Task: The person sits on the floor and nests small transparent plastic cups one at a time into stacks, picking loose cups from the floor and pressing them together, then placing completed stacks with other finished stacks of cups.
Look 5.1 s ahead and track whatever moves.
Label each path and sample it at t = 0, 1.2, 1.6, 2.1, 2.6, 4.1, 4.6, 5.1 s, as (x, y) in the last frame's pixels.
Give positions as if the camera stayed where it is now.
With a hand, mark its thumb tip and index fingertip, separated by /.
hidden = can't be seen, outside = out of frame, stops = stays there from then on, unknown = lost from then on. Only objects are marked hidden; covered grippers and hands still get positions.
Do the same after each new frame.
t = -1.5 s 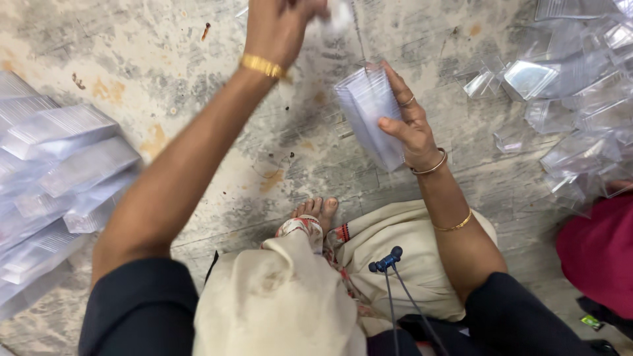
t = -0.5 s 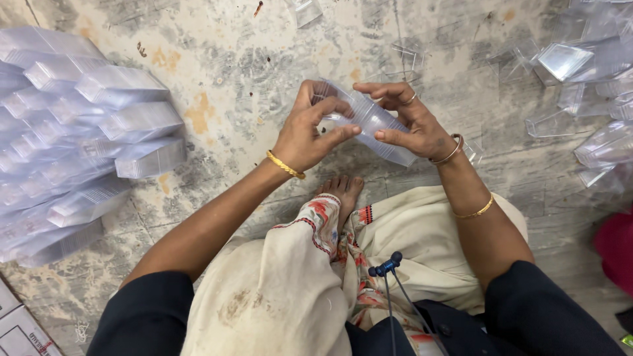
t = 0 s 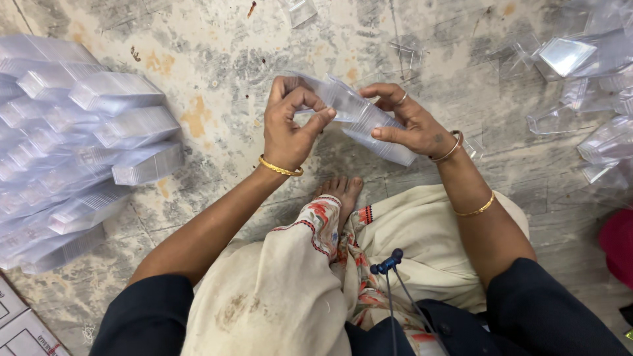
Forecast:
stack of clear plastic cups: (374, 129) (371, 127) (374, 133) (374, 131) (375, 130) (375, 141) (388, 128) (366, 133)
stack of clear square plastic cups: (302, 91) (279, 73) (309, 97) (291, 81) (270, 61) (320, 100) (235, 71) (231, 82)
left hand: (330, 113)/(318, 111) (294, 90)/(291, 89) (324, 113)/(320, 106) (303, 98)/(299, 95) (289, 83)/(284, 79) (336, 119)/(326, 104) (248, 86)/(255, 59) (343, 133)/(344, 124)
right hand: (374, 135)/(365, 96) (370, 140)/(355, 91) (371, 142)/(352, 95) (376, 140)/(357, 94) (374, 140)/(358, 93) (368, 145)/(365, 112) (379, 118)/(377, 83) (362, 149)/(357, 107)

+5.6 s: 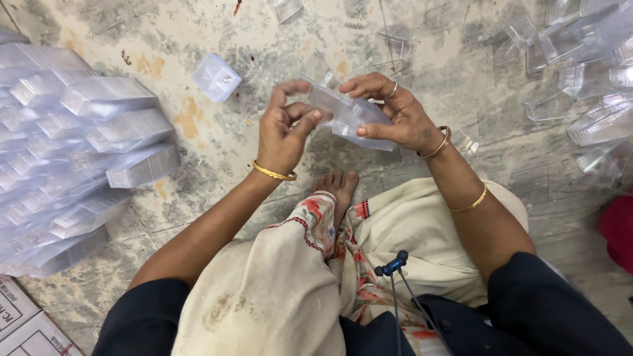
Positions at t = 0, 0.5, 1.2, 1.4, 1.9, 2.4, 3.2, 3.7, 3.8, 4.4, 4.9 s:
stack of clear plastic cups: (360, 123) (356, 129) (375, 125) (383, 107) (354, 121) (360, 119) (371, 115) (370, 113) (369, 114) (374, 109) (375, 106)
stack of clear square plastic cups: (217, 78) (217, 78) (217, 78) (217, 78) (217, 78) (217, 78) (217, 78) (205, 78) (211, 75) (199, 71) (198, 83)
left hand: (317, 114)/(310, 92) (341, 137)/(333, 128) (285, 106)/(259, 67) (210, 91)/(193, 58) (331, 139)/(325, 113) (313, 130)/(314, 118) (216, 116)/(216, 115) (212, 97)/(197, 74) (228, 95)/(213, 73) (227, 87)/(189, 58) (267, 120)/(248, 98)
right hand: (359, 135)/(354, 100) (352, 124)/(361, 105) (368, 100)/(370, 91) (398, 68)/(385, 73) (356, 135)/(343, 92) (356, 135)/(347, 94) (357, 130)/(353, 89) (356, 132)/(350, 91) (355, 132)/(349, 92) (361, 125)/(354, 87) (361, 124)/(354, 85)

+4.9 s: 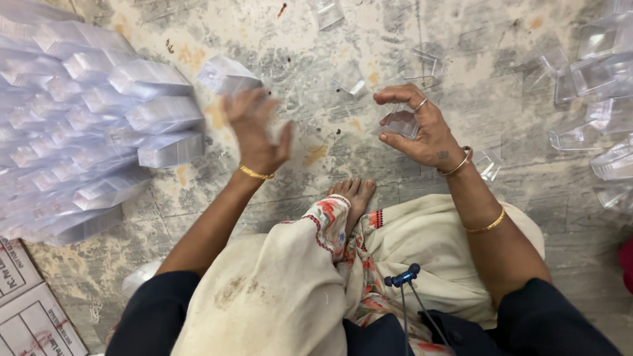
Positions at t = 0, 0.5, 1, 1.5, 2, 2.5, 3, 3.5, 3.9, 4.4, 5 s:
stack of clear plastic cups: (399, 121) (404, 119) (414, 120) (426, 123) (410, 109) (421, 90) (420, 72) (390, 109) (331, 143) (318, 141) (311, 132)
stack of clear square plastic cups: (229, 79) (159, 75) (159, 84) (148, 83) (130, 102) stops
clear plastic cup: (327, 13) (327, 13) (327, 13) (327, 13) (327, 13) (357, 33) (388, 54) hidden hidden hidden hidden
left hand: (290, 122)/(275, 99) (205, 84)/(194, 50) (211, 91)/(194, 57) (202, 83)/(191, 47) (225, 91)/(207, 60) (327, 17)/outside (393, 86)/(394, 72) (377, 140)/(384, 116) (322, 147)/(325, 136) (311, 149)/(309, 142) (305, 134)/(306, 132)
right hand: (382, 136)/(380, 97) (389, 133)/(388, 95) (397, 133)/(399, 96) (410, 133)/(413, 98) (394, 125)/(405, 78) (406, 109)/(422, 58) (411, 102)/(434, 44) (390, 130)/(393, 69) (523, 129)/(600, 98) (560, 112)/outside (480, 31)/outside

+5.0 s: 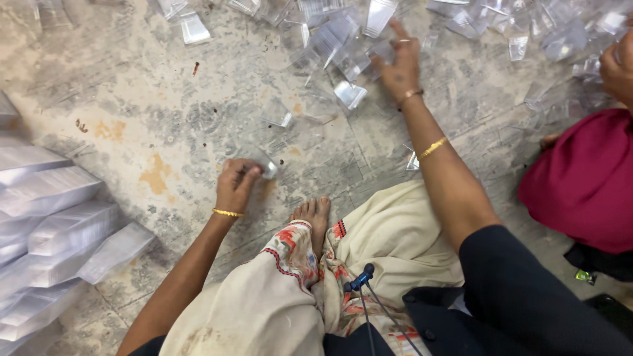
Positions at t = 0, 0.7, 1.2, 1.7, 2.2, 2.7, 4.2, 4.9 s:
stack of clear plastic cups: (262, 165) (311, 128) (407, 65) (422, 63) (406, 81) (403, 83) (338, 132) (351, 106)
short stack of clear plastic cups: (334, 38) (334, 38) (345, 27) (374, 37) hidden hidden hidden hidden
left hand: (256, 169)/(257, 167) (299, 142)/(303, 131) (321, 10)/(319, 29) (367, 24)/(351, 28) unknown
right hand: (374, 51)/(398, 6) (317, 150)/(313, 99) (396, 70)/(418, 37) (399, 68)/(432, 33) (393, 106)/(407, 44) (389, 90)/(417, 35) (345, 151)/(326, 102) (361, 125)/(352, 69)

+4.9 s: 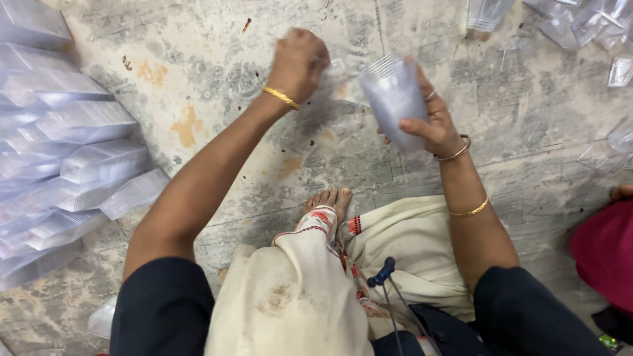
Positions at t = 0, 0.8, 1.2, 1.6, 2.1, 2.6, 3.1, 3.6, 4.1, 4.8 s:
stack of clear plastic cups: (394, 103) (352, 138) (354, 138) (353, 140) (355, 148) (357, 130) (347, 139) (351, 141) (355, 141) (357, 131)
stack of clear square plastic cups: hidden hidden (304, 117) (292, 114) (303, 132) (242, 92) (244, 92) (244, 92) (244, 92) (234, 83)
left hand: (328, 60)/(325, 55) (309, 130)/(312, 113) (323, 151)/(322, 134) (317, 147)/(309, 140) (332, 155)/(314, 114) (255, 106)/(253, 74) (320, 140)/(322, 126) (335, 152)/(327, 143) (314, 142)/(305, 138) (239, 98)/(240, 58)
right hand: (399, 127)/(406, 61) (356, 154)/(339, 110) (358, 153)/(347, 109) (351, 155)/(343, 119) (353, 161)/(341, 125) (359, 147)/(349, 97) (349, 158)/(340, 123) (347, 145)/(352, 122) (352, 145)/(355, 125) (359, 145)/(356, 105)

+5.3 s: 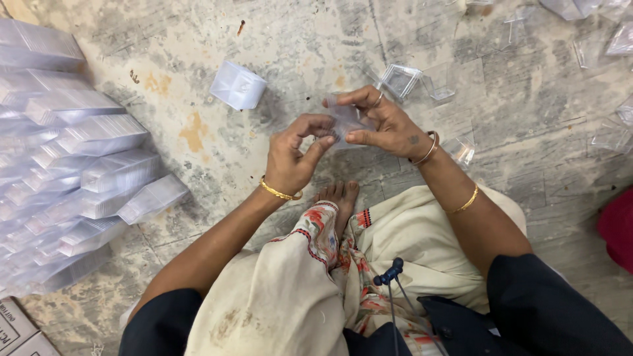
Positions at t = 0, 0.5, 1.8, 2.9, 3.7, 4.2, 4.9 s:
stack of clear plastic cups: (348, 123) (347, 127) (365, 117) (372, 113) (406, 84) (398, 80) (398, 81)
stack of clear square plastic cups: (237, 86) (237, 86) (202, 100) (125, 109) stops
left hand: (329, 140)/(327, 124) (315, 136)/(316, 124) (200, 107)/(168, 85) (209, 123)/(172, 124) unknown
right hand: (349, 138)/(341, 103) (352, 142)/(339, 114) (361, 128)/(363, 101) (371, 122)/(372, 93) (411, 86)/(406, 56) (406, 81)/(399, 54) (391, 94)/(394, 48)

